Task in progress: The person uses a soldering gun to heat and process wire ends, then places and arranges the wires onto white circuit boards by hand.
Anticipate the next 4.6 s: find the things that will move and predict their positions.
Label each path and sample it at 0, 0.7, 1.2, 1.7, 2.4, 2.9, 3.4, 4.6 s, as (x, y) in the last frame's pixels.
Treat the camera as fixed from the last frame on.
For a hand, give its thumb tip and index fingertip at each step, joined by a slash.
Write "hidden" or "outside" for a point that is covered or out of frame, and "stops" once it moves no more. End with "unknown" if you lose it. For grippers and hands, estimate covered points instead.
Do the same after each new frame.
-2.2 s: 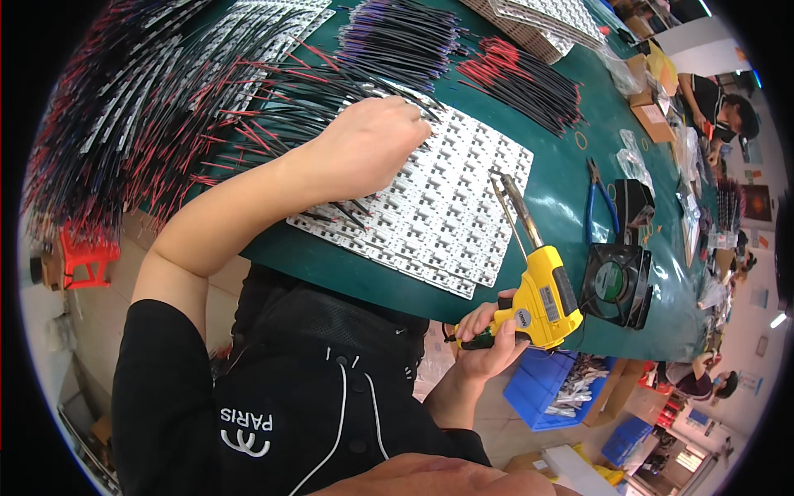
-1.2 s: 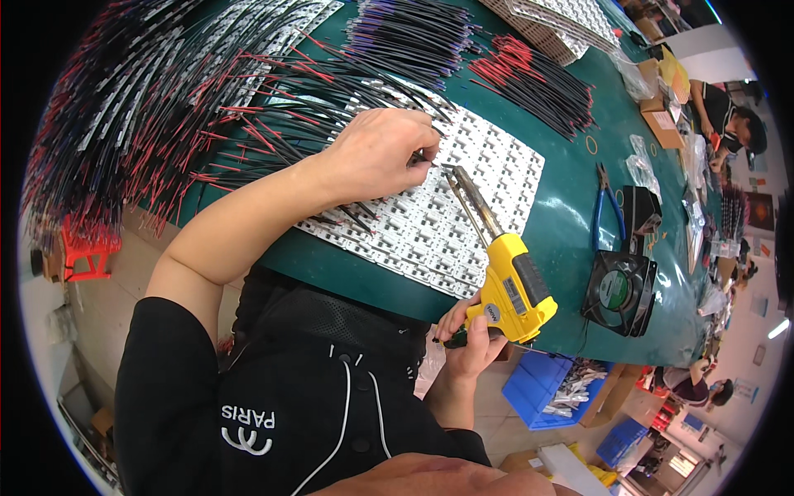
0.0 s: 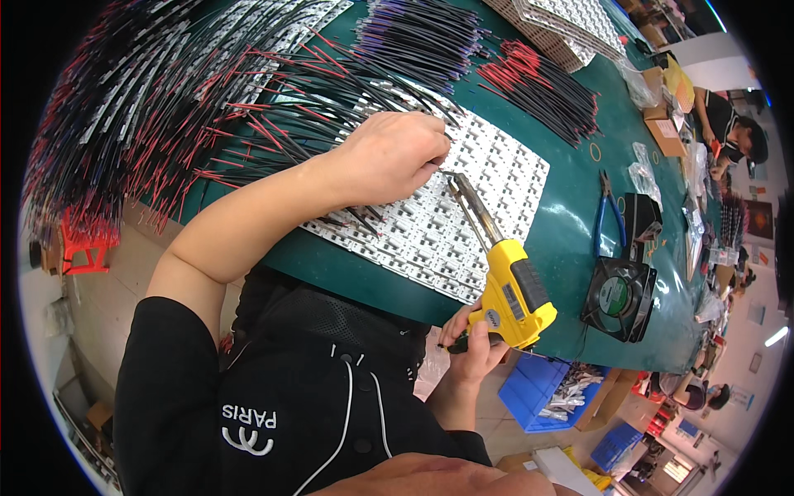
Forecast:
yellow soldering gun: (512, 290) (577, 303) (587, 323) (584, 325) (583, 321) (573, 301) (574, 294) (587, 307)
bunch of black wires with red tips: hidden hidden hidden hidden (578, 108) (590, 27) (401, 86) (423, 152)
left hand: (430, 166)/(432, 157) (419, 166)/(420, 158) (543, 91)/(541, 81) (555, 121)/(560, 108) (627, 86)/(630, 87) (601, 43)/(605, 45) (420, 89)/(422, 85) (436, 165)/(441, 152)
right hand: (478, 318)/(478, 301) (555, 330)/(541, 296) (567, 341)/(560, 305) (563, 342)/(557, 306) (560, 334)/(554, 301) (547, 313)/(545, 286) (550, 306)/(544, 282) (565, 321)/(559, 292)

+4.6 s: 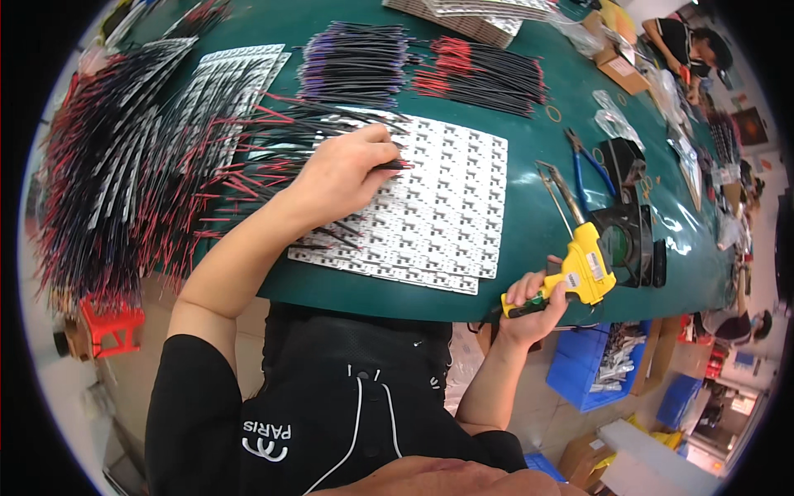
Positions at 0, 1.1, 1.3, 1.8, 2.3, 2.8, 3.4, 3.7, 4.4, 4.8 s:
yellow soldering gun: (586, 263) (534, 283) (526, 286) (508, 285) (499, 283) (516, 290) (500, 286) (500, 286) (532, 292) (523, 305)
bunch of black wires with red tips: (378, 166) (381, 176) (389, 180) (393, 179) (394, 182) (394, 181) (392, 179) (393, 181) (335, 106) (380, 190)
left hand: (394, 174)/(395, 161) (382, 180)/(393, 166) (388, 189)/(390, 175) (390, 191)/(391, 174) (391, 193)/(391, 174) (391, 192)/(392, 175) (392, 190)/(393, 174) (392, 191)/(392, 177) (341, 113)/(342, 103) (384, 201)/(386, 187)
right hand: (567, 283)/(554, 257) (506, 319)/(497, 285) (497, 323)/(489, 287) (476, 324)/(474, 303) (468, 318)/(468, 303) (482, 326)/(481, 297) (471, 324)/(467, 306) (471, 324)/(469, 307) (503, 329)/(492, 306) (495, 340)/(487, 318)

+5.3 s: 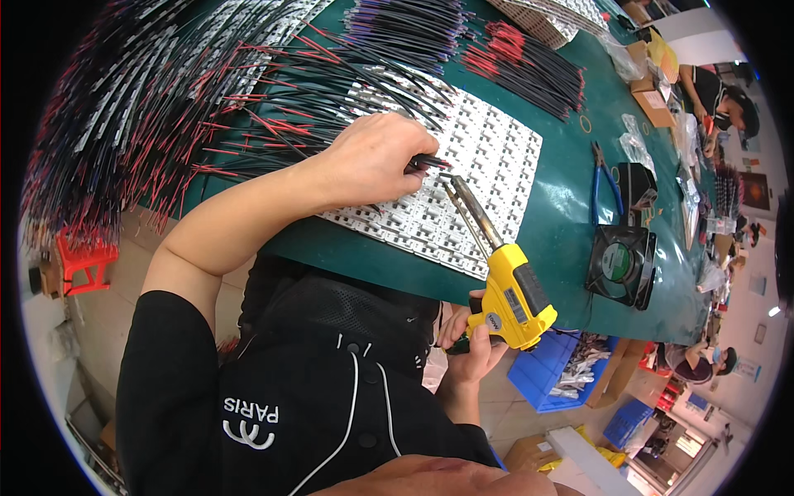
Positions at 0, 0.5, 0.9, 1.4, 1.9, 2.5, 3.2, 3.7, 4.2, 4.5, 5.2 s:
yellow soldering gun: (515, 294) (502, 294) (523, 301) (505, 296) (522, 302) (502, 291) (524, 299) (535, 307) (547, 304) (560, 297) (565, 262)
bunch of black wires with red tips: (421, 161) (422, 162) (422, 164) (420, 163) (422, 166) (423, 169) (422, 165) (404, 34) (357, 156) (314, 174) (319, 177)
left hand: (417, 175)/(420, 159) (418, 174)/(419, 156) (416, 177)/(422, 156) (417, 175)/(424, 159) (416, 179)/(422, 163) (415, 179)/(422, 162) (416, 177)/(417, 165) (403, 52)/(410, 43) (377, 189)/(384, 147) (332, 251)/(361, 160) (334, 230)/(363, 171)
right hand: (478, 324)/(475, 300) (463, 325)/(464, 303) (483, 328)/(484, 292) (470, 325)/(468, 307) (483, 328)/(481, 301) (465, 320)/(465, 304) (485, 328)/(482, 304) (497, 335)/(494, 308) (513, 332)/(501, 303) (526, 318)/(523, 281) (539, 290)/(531, 260)

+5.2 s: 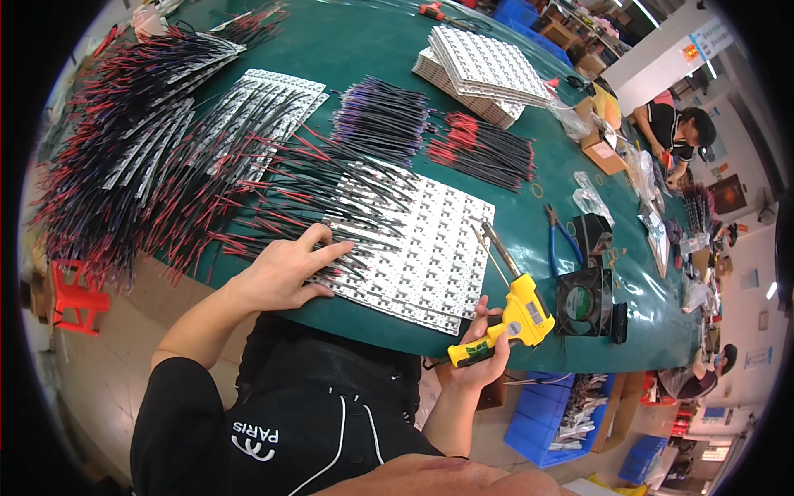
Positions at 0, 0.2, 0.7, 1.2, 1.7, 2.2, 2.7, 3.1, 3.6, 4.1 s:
yellow soldering gun: (526, 308) (527, 306) (535, 326) (514, 330) (509, 326) (514, 326) (509, 338) (504, 340) (494, 349) (488, 353)
bunch of black wires with red tips: (316, 250) (317, 248) (330, 226) (392, 242) (382, 220) (390, 215) (392, 242) (391, 239) (386, 244) (394, 246)
left hand: (327, 295)/(351, 246) (328, 294)/(350, 246) (347, 244)/(347, 217) (389, 247)/(410, 232) (393, 228)/(402, 221) (408, 225)/(407, 216) (387, 249)/(400, 239) (376, 239)/(400, 233) (389, 253)/(395, 243) (393, 255)/(390, 245)
right hand: (506, 335)/(496, 311) (506, 332)/(496, 310) (510, 351)/(502, 325) (486, 357)/(479, 329) (483, 343)/(479, 318) (487, 344)/(481, 317) (480, 365)/(472, 334) (475, 369)/(468, 338) (463, 376)/(459, 347) (454, 378)/(455, 351)

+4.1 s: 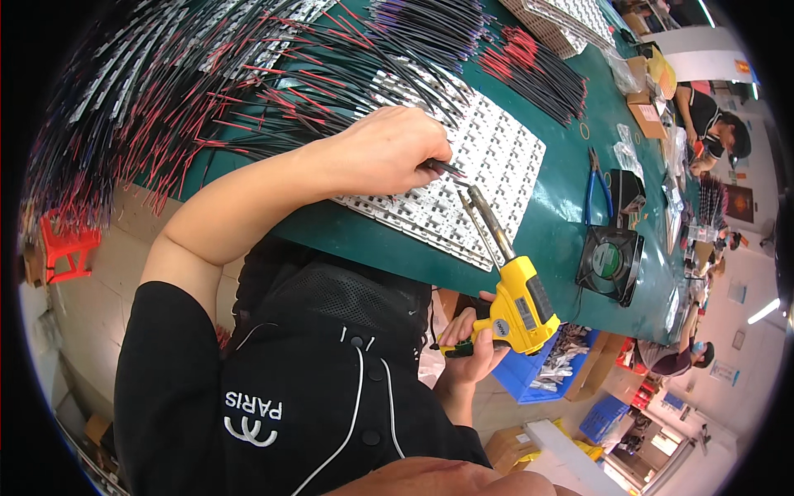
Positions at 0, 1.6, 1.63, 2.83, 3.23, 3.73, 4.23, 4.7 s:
yellow soldering gun: (522, 303) (510, 309) (509, 309) (507, 306) (524, 307) (530, 317) (506, 317) (507, 319)
bunch of black wires with red tips: (434, 165) (433, 170) (432, 170) (433, 174) (432, 113) (429, 166) (423, 183) (423, 176)
left hand: (432, 175)/(429, 162) (426, 180)/(425, 168) (426, 180)/(425, 168) (421, 183)/(428, 172) (431, 117)/(442, 108) (424, 174)/(441, 155) (420, 191)/(418, 177) (424, 191)/(433, 175)
right hand: (486, 327)/(484, 292) (475, 334)/(474, 314) (473, 334)/(472, 316) (472, 330)/(471, 306) (488, 333)/(483, 305) (494, 341)/(490, 310) (471, 342)/(469, 308) (470, 343)/(468, 318)

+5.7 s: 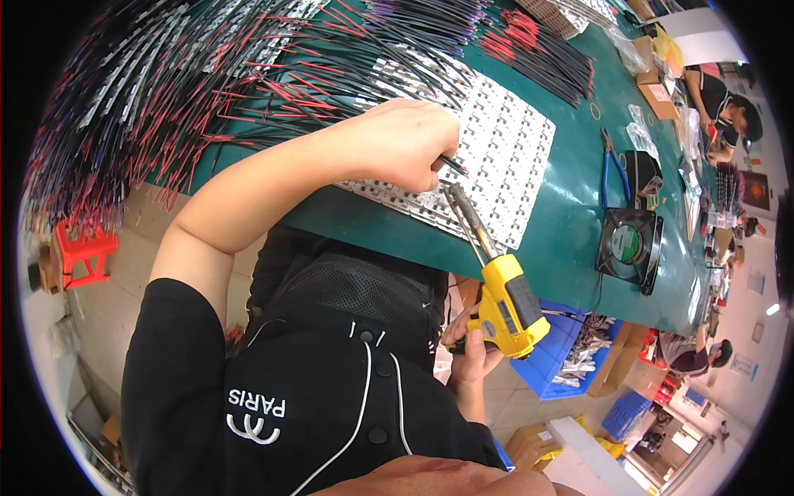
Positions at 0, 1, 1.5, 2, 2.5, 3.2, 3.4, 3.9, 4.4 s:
yellow soldering gun: (509, 304) (501, 309) (528, 310) (534, 312) (520, 315) (501, 318) (497, 319) (509, 323) (497, 322)
bunch of black wires with red tips: (445, 160) (433, 163) (431, 165) (420, 131) (412, 174) (422, 185) stops
left hand: (427, 173)/(426, 160) (422, 179)/(425, 163) (425, 176)/(424, 160) (420, 143)/(437, 126) (415, 186)/(419, 173) (414, 200)/(414, 181) stops
right hand: (469, 329)/(469, 311) (465, 334)/(464, 316) (491, 335)/(490, 299) (498, 336)/(496, 301) (484, 341)/(483, 305) (458, 345)/(471, 316) (454, 345)/(471, 313) (472, 350)/(475, 317) (458, 347)/(468, 319)

